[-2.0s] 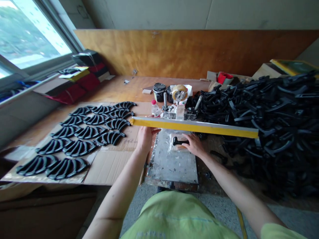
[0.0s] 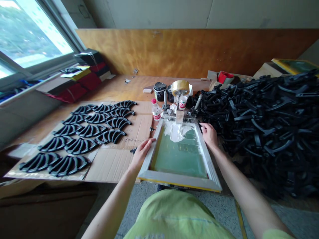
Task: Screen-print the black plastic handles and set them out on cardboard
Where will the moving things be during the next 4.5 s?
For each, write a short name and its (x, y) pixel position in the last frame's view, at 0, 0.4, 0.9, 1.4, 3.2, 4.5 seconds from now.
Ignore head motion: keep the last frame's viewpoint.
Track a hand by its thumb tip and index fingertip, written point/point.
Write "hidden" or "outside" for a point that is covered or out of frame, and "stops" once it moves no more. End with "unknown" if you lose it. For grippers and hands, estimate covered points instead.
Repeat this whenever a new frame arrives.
screen-printing frame with green mesh: (178, 153) (177, 154) (178, 154) (184, 135) (178, 150) (177, 155)
small ink squeegee: (179, 118) (176, 132) (177, 143) (179, 115) (179, 115) (179, 119)
left hand: (151, 141)/(155, 139) (157, 151)/(155, 145) (157, 150)/(155, 145) (146, 124)/(152, 124) (149, 137)/(154, 137) (154, 146)/(154, 142)
right hand: (200, 128)/(197, 124) (180, 135)/(178, 136) (180, 143)/(176, 143) (200, 122)/(199, 123) (201, 128)/(197, 125) (182, 121)/(180, 113)

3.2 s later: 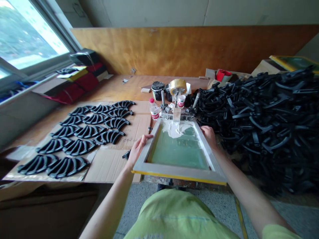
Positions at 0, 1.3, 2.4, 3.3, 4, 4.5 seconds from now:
screen-printing frame with green mesh: (177, 149) (176, 153) (171, 121) (177, 149) (176, 152) (176, 153)
small ink squeegee: (177, 115) (176, 118) (178, 112) (178, 112) (179, 141) (176, 131)
left hand: (146, 137)/(152, 136) (152, 145)/(153, 141) (125, 163)/(128, 169) (147, 136)/(153, 137) (155, 150)/(154, 145) (155, 149)/(153, 143)
right hand: (199, 127)/(195, 124) (180, 120)/(177, 112) (237, 151)/(231, 149) (183, 135)/(180, 126) (182, 142)/(179, 144) (176, 135)/(173, 131)

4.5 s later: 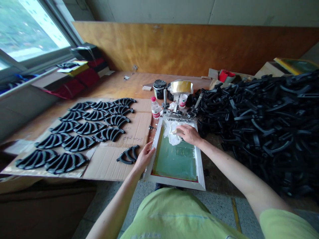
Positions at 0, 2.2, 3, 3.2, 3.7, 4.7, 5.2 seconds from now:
screen-printing frame with green mesh: (176, 153) (178, 149) (176, 152) (176, 152) (179, 145) (189, 117) (189, 117)
small ink squeegee: (178, 131) (180, 115) (179, 136) (177, 141) (179, 110) stops
left hand: (155, 148)/(153, 143) (146, 137)/(153, 137) (156, 152)/(153, 145) (156, 152)/(153, 145) (145, 131)/(152, 132) (117, 171)/(126, 173) (124, 167)/(119, 168)

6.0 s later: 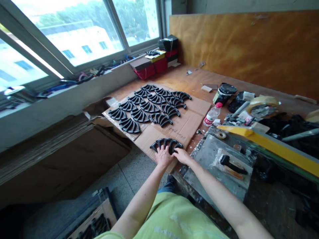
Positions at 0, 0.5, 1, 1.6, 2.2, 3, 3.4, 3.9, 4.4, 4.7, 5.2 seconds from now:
screen-printing frame with green mesh: (272, 141) (272, 141) (272, 141) (236, 173) (219, 175) (225, 179) (248, 179) outside stops
small ink squeegee: (259, 128) (259, 128) (259, 128) (259, 128) (247, 155) (250, 163) (276, 142) stops
black plastic handle: (176, 145) (158, 131) stops
black plastic handle: (170, 144) (154, 128) stops
black plastic handle: (165, 143) (150, 126) (150, 129) stops
black plastic handle: (159, 143) (146, 125) (147, 128) stops
black plastic handle: (154, 147) (142, 126) stops
black plastic handle: (232, 164) (232, 164) (226, 161) hidden hidden hidden hidden (213, 173) (168, 153) (167, 153) (170, 163)
black plastic handle: hidden hidden hidden hidden hidden hidden hidden hidden (310, 227) (306, 218) (239, 171)
left hand: (174, 153)/(169, 148) (154, 137)/(151, 131) (171, 138)/(168, 131) (215, 140)/(215, 142) (202, 158)/(200, 151) (205, 160)/(201, 151) unknown
right hand: (175, 153)/(174, 151) (151, 143)/(152, 135) (218, 163)/(218, 153) (270, 179)/(263, 173) (243, 154)/(241, 152) (235, 163)/(230, 155) (294, 168)/(288, 165) (227, 182)/(223, 177) (297, 225)/(297, 224) (267, 193)/(274, 198) (234, 170)/(226, 162)

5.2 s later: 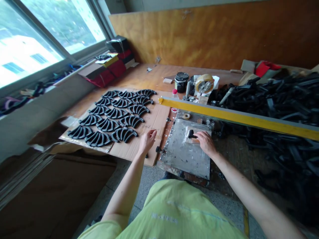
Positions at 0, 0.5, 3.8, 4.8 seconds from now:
screen-printing frame with green mesh: (217, 112) (202, 140) (201, 143) (193, 147)
small ink squeegee: (203, 101) (203, 101) (203, 101) (198, 136)
black plastic handle: (193, 135) hidden (143, 146) (143, 146)
left hand: (156, 131)/(157, 132) (166, 121)/(173, 125) (168, 125)/(174, 127) (172, 142)/(170, 137)
right hand: (198, 138)/(193, 135) (231, 127)/(227, 125) unknown

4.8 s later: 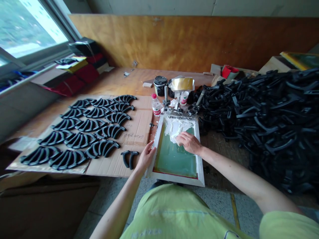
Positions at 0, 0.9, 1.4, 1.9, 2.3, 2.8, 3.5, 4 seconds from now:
screen-printing frame with green mesh: (176, 149) (187, 119) (187, 119) (187, 119) (187, 119) (181, 145) (177, 149) (177, 150)
small ink squeegee: (178, 139) (182, 107) (182, 107) (182, 107) (182, 107) (182, 107) (181, 136) (178, 124)
black plastic handle: hidden (179, 135) (116, 165) (117, 163) (118, 161) stops
left hand: (156, 148)/(154, 142) (164, 135)/(168, 137) (118, 163)/(121, 170) unknown
right hand: (181, 139)/(177, 140) (180, 141)/(180, 140) (222, 126)/(220, 123) (219, 125)/(217, 123) (180, 140)/(177, 140) (198, 131)/(195, 131) (182, 138)/(181, 140) (177, 129)/(174, 122)

